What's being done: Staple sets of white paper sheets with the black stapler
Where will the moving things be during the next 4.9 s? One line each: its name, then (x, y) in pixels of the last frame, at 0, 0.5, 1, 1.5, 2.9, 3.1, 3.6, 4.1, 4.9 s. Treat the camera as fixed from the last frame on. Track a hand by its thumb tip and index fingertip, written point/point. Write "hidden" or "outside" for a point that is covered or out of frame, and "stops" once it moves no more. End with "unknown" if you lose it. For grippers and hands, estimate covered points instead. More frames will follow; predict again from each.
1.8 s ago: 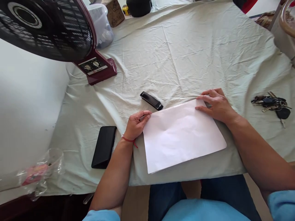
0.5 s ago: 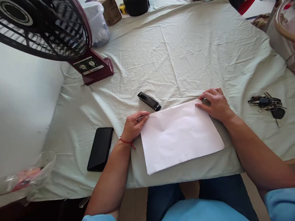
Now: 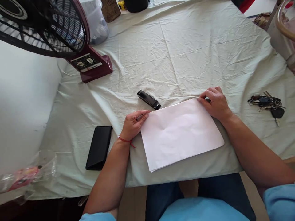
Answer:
stack of white paper sheets: (181, 133) (182, 132) (183, 133) (182, 128) (191, 127) (193, 126) (192, 127) (195, 124) (195, 126)
left hand: (148, 115)/(151, 113) (148, 115)/(144, 100) (149, 115)/(145, 101) (146, 113)/(142, 100) (150, 114)/(150, 114) (149, 113)/(149, 114) (153, 105)/(145, 93) (154, 111)/(153, 102) (152, 106)/(153, 101)
right hand: (198, 98)/(200, 100) (194, 103)/(199, 99) (193, 104)/(197, 101) (196, 110)/(195, 103) (208, 105)/(212, 109) (208, 104)/(210, 108) (207, 103)/(205, 106) (209, 102)/(207, 104) (210, 107)/(210, 108)

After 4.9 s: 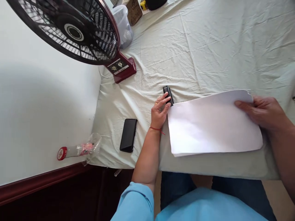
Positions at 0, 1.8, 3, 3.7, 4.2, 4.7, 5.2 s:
stack of white paper sheets: (214, 124) (206, 105) (209, 104) (213, 99) (213, 101) (215, 96) (216, 96)
left hand: (170, 103)/(171, 98) (169, 119)/(165, 120) (168, 115)/(161, 126) (173, 118)/(167, 124) (167, 115)/(161, 126) (172, 118)/(168, 123) (176, 123)/(171, 115)
right hand: (234, 105)/(235, 106) (233, 100)/(234, 102) (234, 98)/(235, 93) (239, 95)/(241, 89) (238, 96)/(239, 91) (241, 94)/(242, 89) (241, 94)/(244, 88)

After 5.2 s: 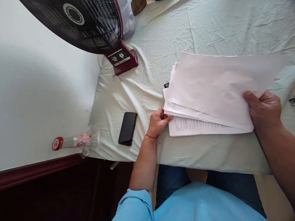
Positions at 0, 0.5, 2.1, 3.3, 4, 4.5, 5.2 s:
stack of white paper sheets: (218, 93) (214, 96) (218, 96) (220, 108) (218, 95) (203, 129) (205, 107)
left hand: (176, 119)/(172, 111) (169, 111)/(169, 109) (165, 113)/(163, 119) (170, 118)/(168, 120) (167, 113)/(165, 112) unknown
right hand: (242, 93)/(244, 88) (242, 96)/(242, 90) (228, 111)/(234, 101) (225, 121)/(228, 114) (217, 116)/(216, 110) (226, 118)/(219, 110) (233, 102)/(228, 103)

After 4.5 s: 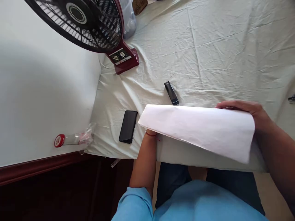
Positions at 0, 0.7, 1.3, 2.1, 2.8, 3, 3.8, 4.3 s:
stack of white paper sheets: (202, 126) (204, 105) (205, 117) (218, 123) (220, 120) stops
right hand: (224, 116)/(218, 108) (232, 100)/(227, 102) (227, 107)/(226, 109) (234, 104)/(234, 104) (237, 104)/(236, 103) (237, 103)/(236, 102) (238, 103)/(237, 101) (239, 103)/(238, 102)

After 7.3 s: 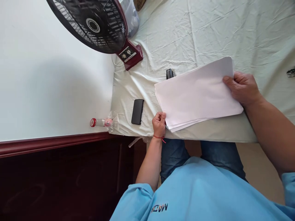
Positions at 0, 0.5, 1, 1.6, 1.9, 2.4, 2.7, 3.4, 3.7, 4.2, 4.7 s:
stack of white paper sheets: (198, 95) (201, 91) (202, 88) (203, 91) (200, 99) (192, 80) (182, 98) (183, 96) (181, 94) (196, 110) (201, 115)
left hand: (165, 113)/(165, 116) (169, 114)/(166, 119) (168, 113)/(168, 118) (161, 110)/(167, 111) (168, 106)/(168, 106) (146, 102)/(144, 99) (152, 108)/(149, 103) (159, 108)/(157, 106) (153, 106)/(156, 104) (159, 108)/(167, 110) (165, 101)/(167, 100)
right hand: (221, 78)/(221, 83) (226, 75)/(222, 80) (228, 72)/(225, 78) (229, 74)/(223, 78) (224, 81)/(219, 85) (210, 80)/(213, 69) (206, 92)/(205, 86) (200, 91)/(212, 88) (199, 82)/(203, 87) (212, 91)/(216, 95) (211, 89)/(224, 94)

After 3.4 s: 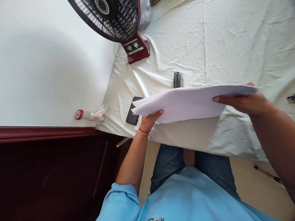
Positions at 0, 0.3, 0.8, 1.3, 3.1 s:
stack of white paper sheets: (191, 103) (189, 101) (201, 119) (204, 125) (210, 115)
left hand: (162, 111)/(159, 108) (157, 109)/(159, 107) (163, 111)/(169, 115) (168, 105)/(169, 104) (170, 101)/(172, 87)
right hand: (213, 102)/(223, 100) (212, 93)/(212, 98) (222, 104)/(221, 108) (219, 101)/(229, 108) (232, 94)/(240, 99)

